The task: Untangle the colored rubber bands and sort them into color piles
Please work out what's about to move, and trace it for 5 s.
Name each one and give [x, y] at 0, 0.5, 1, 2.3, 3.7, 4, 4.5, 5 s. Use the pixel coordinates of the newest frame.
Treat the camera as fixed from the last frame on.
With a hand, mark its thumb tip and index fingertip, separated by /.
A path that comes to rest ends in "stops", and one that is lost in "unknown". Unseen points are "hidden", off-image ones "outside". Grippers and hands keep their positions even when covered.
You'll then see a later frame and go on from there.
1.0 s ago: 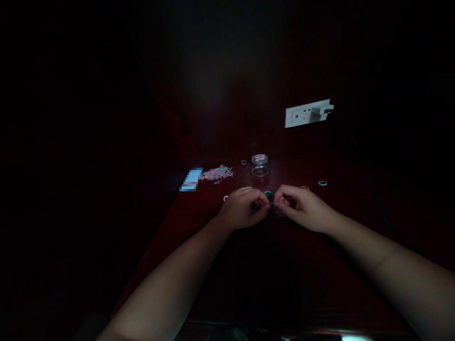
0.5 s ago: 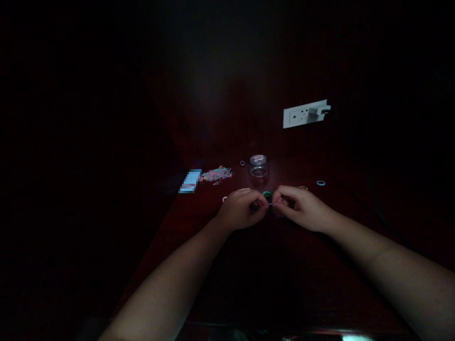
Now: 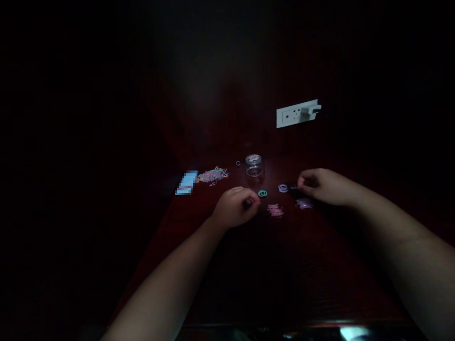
small purple rubber band: [297, 188] [304, 197] hidden hidden hidden hidden hidden hidden
left hand: [257, 203]/[257, 204] [256, 202]/[256, 203] [255, 202]/[255, 203] [209, 190]/[212, 186] [212, 189]/[212, 187] [211, 189]/[210, 190] [208, 187]/[209, 190] [253, 188]/[253, 189]
right hand: [299, 189]/[301, 191] [308, 197]/[306, 200] [309, 194]/[307, 195] [298, 176]/[298, 180] [296, 178]/[296, 182] [295, 179]/[294, 183] [292, 181]/[292, 185] [270, 198]/[267, 194]

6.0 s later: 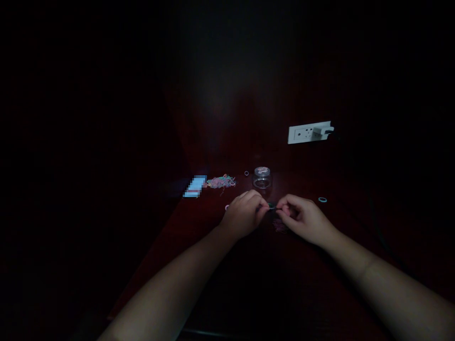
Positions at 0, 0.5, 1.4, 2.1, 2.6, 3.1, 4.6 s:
left hand: [267, 208]/[265, 209] [268, 213]/[267, 213] [269, 214]/[269, 214] [275, 221]/[271, 214] [274, 217]/[270, 216] [271, 217]/[268, 216] [270, 215]/[269, 213]

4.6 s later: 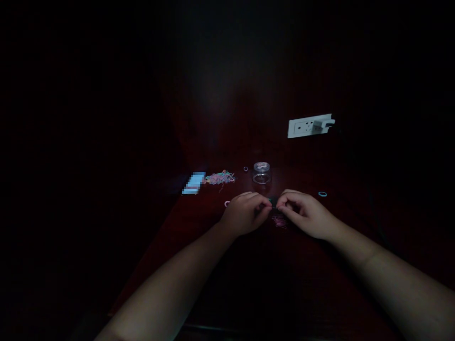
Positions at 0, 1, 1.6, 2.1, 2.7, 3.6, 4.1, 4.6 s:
small purple rubber band: [274, 207] [310, 210] hidden hidden hidden hidden hidden hidden
small purple rubber band: hidden hidden hidden hidden [222, 185] [274, 210] stops
left hand: [270, 209]/[270, 208] [256, 202]/[257, 203] [210, 190]/[214, 187] [218, 192]/[221, 191] [221, 185]/[221, 185] [269, 211]/[266, 210] stops
right hand: [278, 207]/[280, 213] [313, 212]/[313, 213] [312, 195]/[314, 199] [316, 190]/[315, 194] [307, 192]/[305, 194] [274, 213]/[275, 212] [273, 213]/[278, 218] [274, 213]/[279, 218]

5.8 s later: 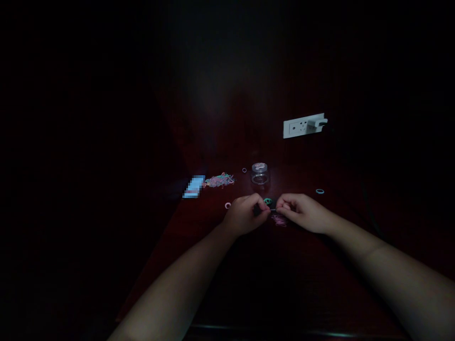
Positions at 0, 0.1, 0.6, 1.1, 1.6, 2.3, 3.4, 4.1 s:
small purple rubber band: [274, 210] [274, 210] [273, 210] [296, 203] [311, 207] hidden hidden hidden
left hand: [268, 211]/[263, 211] [267, 211]/[263, 211] [267, 211]/[262, 212] [263, 209]/[258, 209] [263, 208]/[258, 209] [240, 193]/[235, 195] [228, 189]/[224, 191] [224, 193]/[227, 189]
right hand: [275, 209]/[281, 215] [276, 210]/[281, 215] [276, 209]/[281, 215] [296, 205]/[301, 208] [314, 208]/[313, 210] [311, 196]/[310, 200] [302, 215]/[302, 215] [296, 199]/[298, 204]

